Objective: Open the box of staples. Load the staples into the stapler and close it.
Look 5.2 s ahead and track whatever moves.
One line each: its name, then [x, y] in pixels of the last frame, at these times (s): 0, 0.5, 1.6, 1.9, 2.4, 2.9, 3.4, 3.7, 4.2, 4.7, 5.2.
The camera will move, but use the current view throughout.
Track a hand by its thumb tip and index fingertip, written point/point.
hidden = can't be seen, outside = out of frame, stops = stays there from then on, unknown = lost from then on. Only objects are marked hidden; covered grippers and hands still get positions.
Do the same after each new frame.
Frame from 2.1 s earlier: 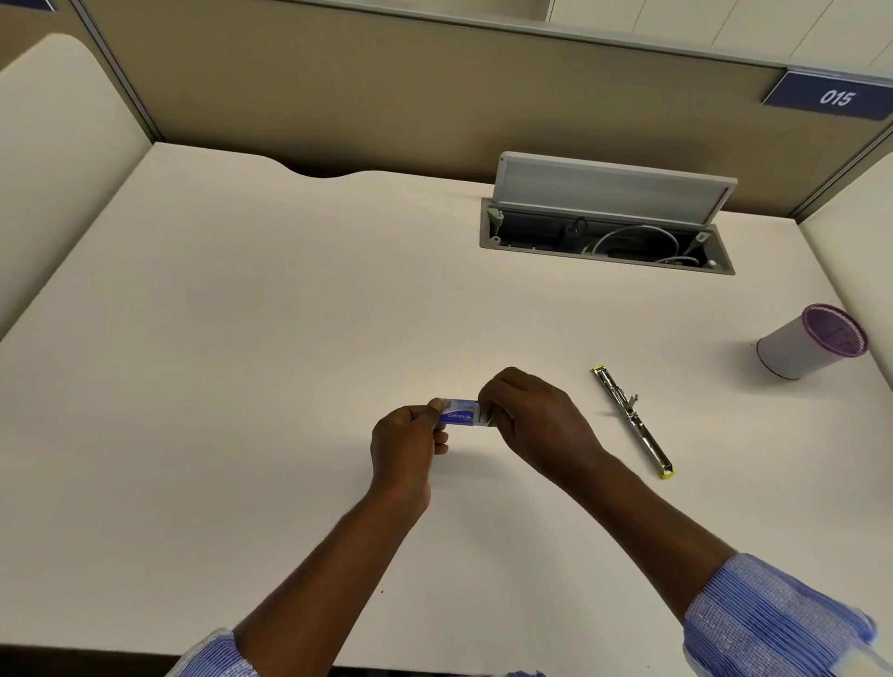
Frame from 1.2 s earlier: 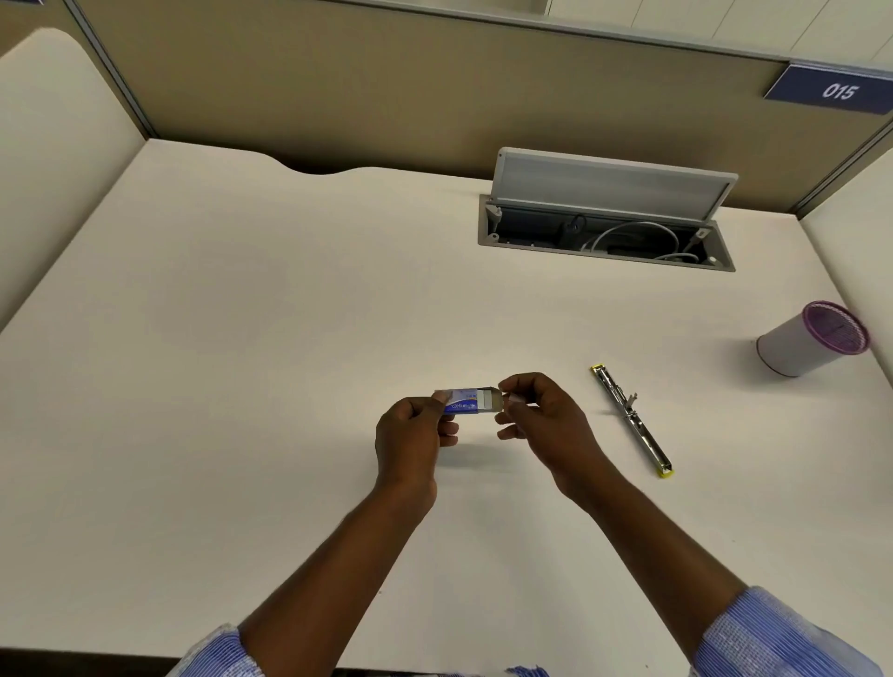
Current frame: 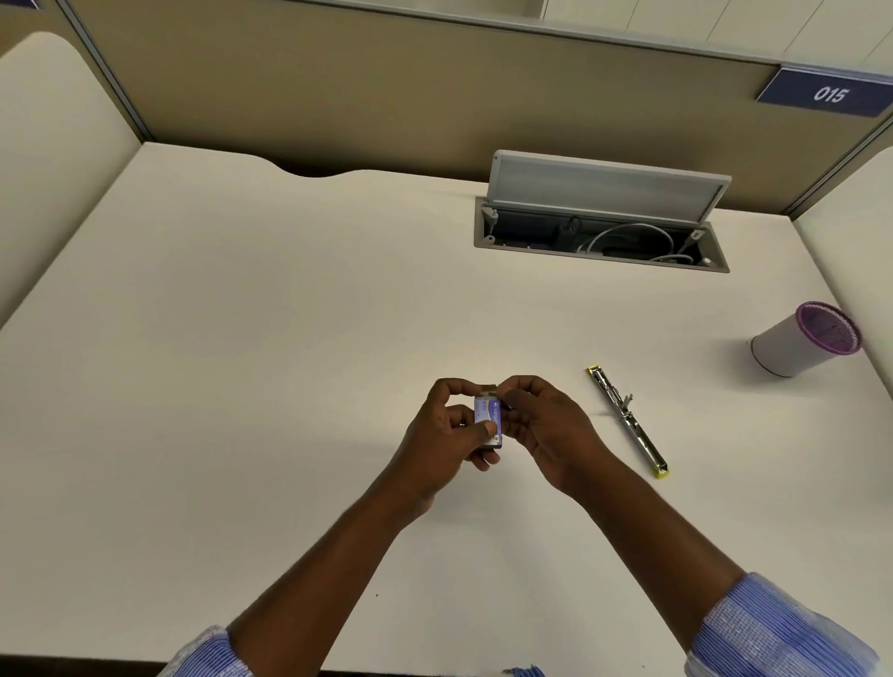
small blue staple box: [488, 419] [487, 416] [497, 452] [498, 444] [423, 363] [395, 344] [370, 327] stops
metal stapler with yellow tips: [627, 420] [627, 420] [627, 420] [627, 420] [627, 420] [627, 420] [627, 420] [627, 420] [630, 411] [629, 424] [677, 439]
strip of staples: hidden hidden hidden hidden [507, 432] [520, 458] [534, 457] [543, 457] [559, 457] [604, 444] [650, 400]
left hand: [490, 423]/[482, 396] [487, 411]/[471, 386] [485, 417]/[483, 426] [512, 438]/[495, 428] [415, 367]/[424, 345] [371, 332]/[381, 311] [512, 438]/[527, 424] [525, 441]/[529, 445] [587, 461]/[576, 464] [609, 449]/[614, 444] [646, 404]/[659, 400]
right hand: [502, 393]/[499, 391] [499, 398]/[495, 401] [499, 422]/[503, 419] [503, 419]/[504, 421] [499, 413]/[497, 423] [525, 431]/[505, 447] [563, 397]/[523, 416] [574, 407]/[538, 425] [619, 423]/[643, 404] [637, 433]/[642, 432] [684, 461]/[694, 448]

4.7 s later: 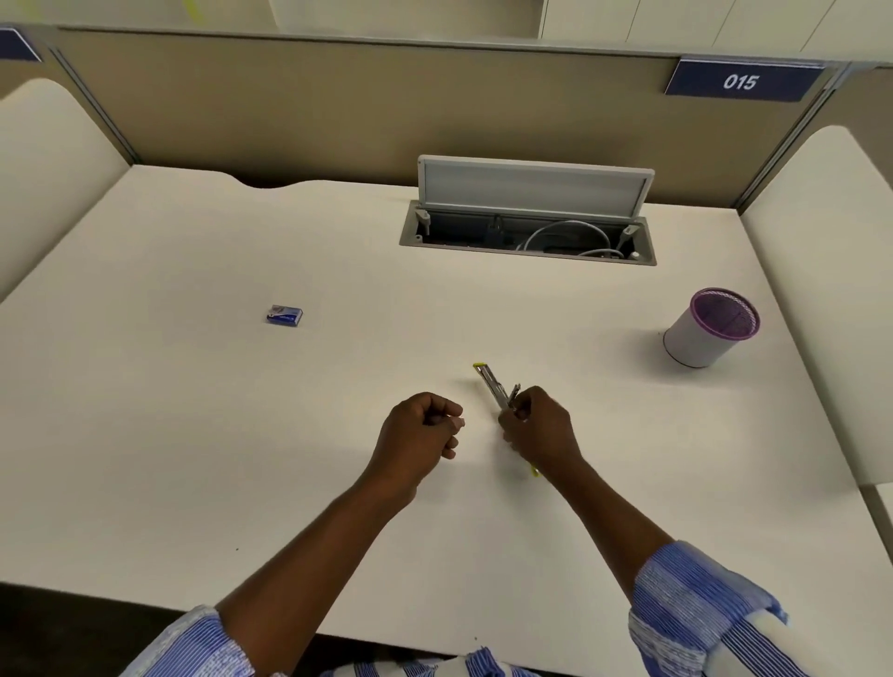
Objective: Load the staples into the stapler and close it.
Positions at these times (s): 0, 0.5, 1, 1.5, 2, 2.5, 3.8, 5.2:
metal stapler with yellow tips: [505, 406] [512, 413] [515, 413] [513, 408] [508, 411] [503, 410] [499, 415] [504, 427]
strip of staples: [449, 417] [472, 371] [489, 385] [493, 389] [491, 394] [489, 394] [486, 397] [491, 420]
left hand: [454, 422]/[458, 418] [468, 375]/[479, 370] [478, 379]/[491, 374] [486, 382]/[500, 380] [482, 381]/[494, 377] [485, 397]/[486, 391] [477, 383]/[478, 386] [468, 428]/[488, 406]
right hand: [510, 415]/[517, 415] [518, 434]/[523, 421] [510, 425]/[518, 413] [507, 420]/[515, 407] [501, 421]/[507, 407] [497, 421]/[507, 407] [494, 425]/[503, 414] [502, 437]/[510, 425]

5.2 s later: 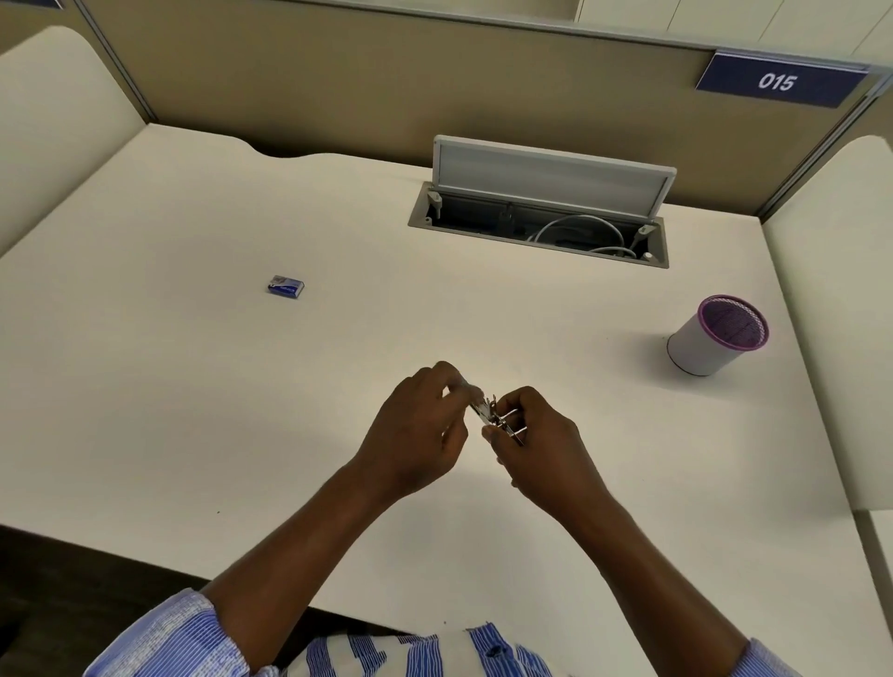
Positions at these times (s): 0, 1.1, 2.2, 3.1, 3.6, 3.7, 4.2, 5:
metal stapler with yellow tips: [493, 416] [498, 430] [489, 439] [473, 436] [500, 423] [499, 418] [514, 393] [548, 360]
left hand: [455, 414]/[478, 393] [469, 441]/[478, 419] [467, 407]/[460, 367] [489, 432]/[468, 359] [433, 429]/[407, 386] [413, 433]/[389, 395] [401, 441]/[390, 405] [401, 446]/[391, 402]
right hand: [489, 426]/[499, 414] [502, 438]/[504, 424] [496, 451]/[490, 424] [497, 414]/[468, 431] [511, 377]/[480, 398] [511, 372]/[481, 394] [522, 348]/[499, 372] [530, 349]/[542, 371]

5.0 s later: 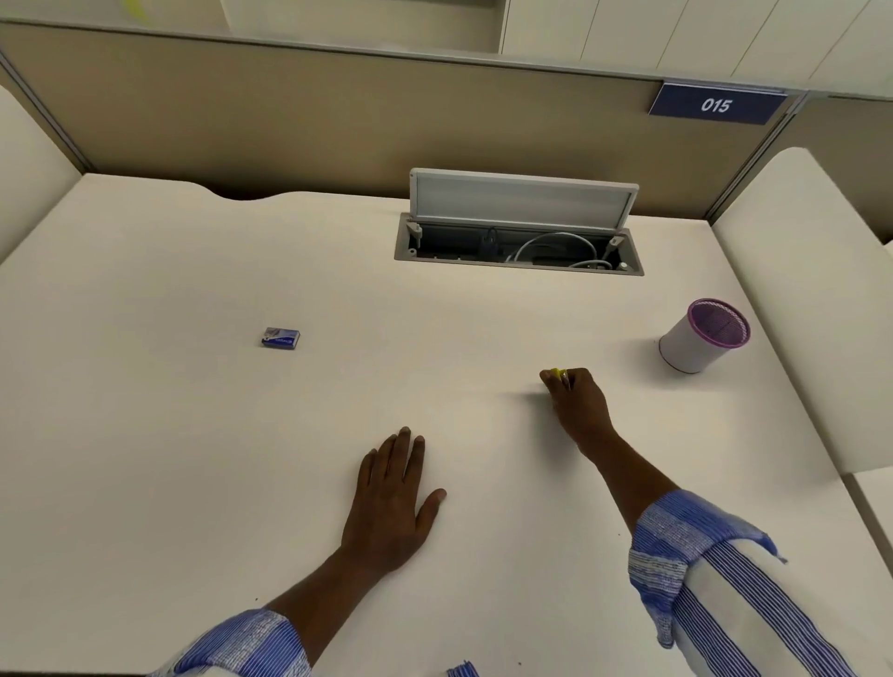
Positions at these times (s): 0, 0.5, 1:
metal stapler with yellow tips: [562, 380] [547, 383] [537, 383]
right hand: [544, 370]/[558, 390] [529, 384]/[558, 381] [515, 384]/[546, 365]

